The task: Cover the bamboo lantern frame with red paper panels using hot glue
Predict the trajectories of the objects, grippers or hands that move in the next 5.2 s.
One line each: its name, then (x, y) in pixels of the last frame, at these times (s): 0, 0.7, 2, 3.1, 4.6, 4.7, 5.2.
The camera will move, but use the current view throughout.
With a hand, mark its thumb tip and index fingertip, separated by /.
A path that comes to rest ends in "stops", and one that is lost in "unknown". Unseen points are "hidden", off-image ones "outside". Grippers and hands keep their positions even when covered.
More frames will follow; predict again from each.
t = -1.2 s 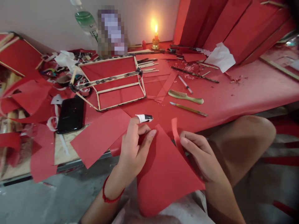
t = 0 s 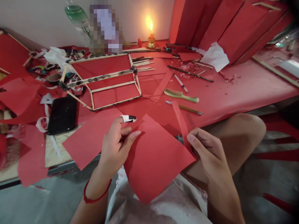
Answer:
square red paper sheet: (155, 158) (152, 156) (145, 156) (153, 152) (155, 148) stops
narrow red paper strip: (182, 126) (186, 124) (180, 88) (180, 88) (195, 22) (206, 19) hidden
red paper offcut strip: (163, 84) (163, 84) (163, 84) (163, 84) (195, 20) (211, 16) hidden
white and pink pen: (181, 83) (181, 83) (181, 83) (181, 83) (181, 83) (181, 83) (186, 77)
left hand: (138, 131)/(132, 122) (137, 129)/(130, 121) (141, 128)/(139, 119) (144, 128)/(142, 123) stops
right hand: (188, 134)/(189, 146) (190, 134)/(190, 143) (160, 124)/(161, 127) (152, 97)/(154, 93) (201, 34)/(196, 32) (202, 47)/(199, 33) (186, 80)/(186, 78)

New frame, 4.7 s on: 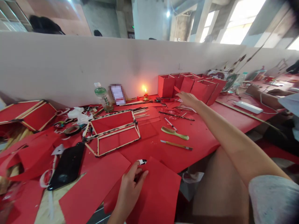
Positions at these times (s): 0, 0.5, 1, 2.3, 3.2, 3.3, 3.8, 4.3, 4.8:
square red paper sheet: (158, 192) (157, 192) (156, 196) (156, 198) (155, 197) stops
right hand: (180, 103)/(176, 96) (175, 122)/(176, 120) (183, 124)/(181, 124) (170, 123)/(169, 125) (172, 117)/(170, 116) (173, 114)/(171, 114) (176, 113)/(174, 113) (176, 112)/(174, 112) (170, 116)/(171, 115)

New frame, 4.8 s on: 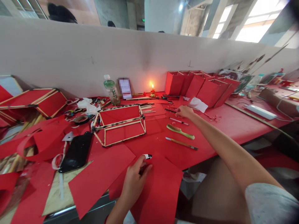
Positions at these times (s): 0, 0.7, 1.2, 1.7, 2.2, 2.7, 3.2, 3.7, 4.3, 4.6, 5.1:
right hand: (176, 114)/(178, 113) (174, 113)/(176, 113) (179, 113)/(177, 111) (175, 112)/(177, 114) (175, 111)/(178, 114) (174, 114)/(176, 114) (179, 113)/(178, 111) (177, 110)/(178, 112) (174, 124)/(174, 124) (176, 118)/(174, 118) (181, 114)/(177, 114)

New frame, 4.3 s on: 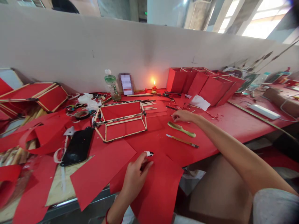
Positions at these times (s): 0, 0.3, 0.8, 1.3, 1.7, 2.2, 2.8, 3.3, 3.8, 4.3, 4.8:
square red paper sheet: (159, 187) (159, 187) (158, 187) (158, 187) (157, 183) (157, 162) (162, 152) (163, 156) (154, 164) (166, 168) (170, 174)
rectangular red paper sheet: (101, 172) (101, 172) (101, 172) (101, 172) (101, 172) (101, 172) (101, 172) (112, 163) (111, 168) (129, 170) (155, 162)
left hand: (151, 161)/(150, 159) (151, 161)/(150, 160) (151, 161)/(150, 159) (152, 160)/(150, 159) (150, 156)/(145, 152) (146, 142)/(141, 141) (149, 143)/(143, 140) (102, 169)/(93, 160) (103, 171)/(85, 170) (116, 169)/(106, 174) (142, 165)/(134, 159)
right hand: (175, 121)/(175, 122) (177, 115)/(175, 115) (182, 111)/(178, 112) (178, 108)/(178, 109) (182, 109)/(180, 108) (178, 138)/(178, 136) (173, 127)/(172, 131) (172, 137)/(170, 133) (168, 148)/(169, 148) (166, 147)/(161, 139) (163, 139)/(158, 137)

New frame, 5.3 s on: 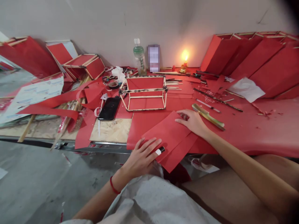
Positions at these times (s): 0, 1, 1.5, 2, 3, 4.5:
square red paper sheet: (178, 152) (173, 131) (173, 135) (176, 129) (175, 119) (177, 122)
rectangular red paper sheet: (167, 134) (167, 115) (173, 121) (174, 117) (170, 110) (173, 112)
left hand: (154, 157)/(161, 151) (152, 127)/(154, 125) (143, 117)/(154, 110) (165, 120)/(162, 115) (160, 115)/(156, 111) (164, 117)/(159, 112)
right hand: (174, 119)/(176, 113) (195, 116)/(191, 110) (189, 115)/(190, 108) (193, 118)/(190, 110) (193, 112)/(197, 117) (195, 112)/(192, 105)

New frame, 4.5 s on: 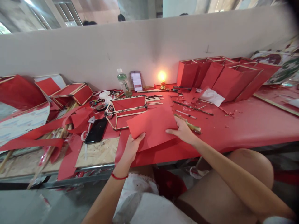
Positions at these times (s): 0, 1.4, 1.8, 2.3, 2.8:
square red paper sheet: (156, 134) (133, 124) (149, 130) (153, 133) (156, 141)
rectangular red paper sheet: (152, 126) (125, 118) (145, 125) (151, 127) (154, 133)
left hand: (146, 132)/(143, 128) (122, 130)/(116, 126) (137, 132)/(134, 129) (141, 135)/(141, 133) (144, 139)/(144, 136)
right hand: (169, 124)/(169, 118) (163, 120)/(158, 120) (161, 128)/(161, 121) (163, 130)/(164, 130) unknown

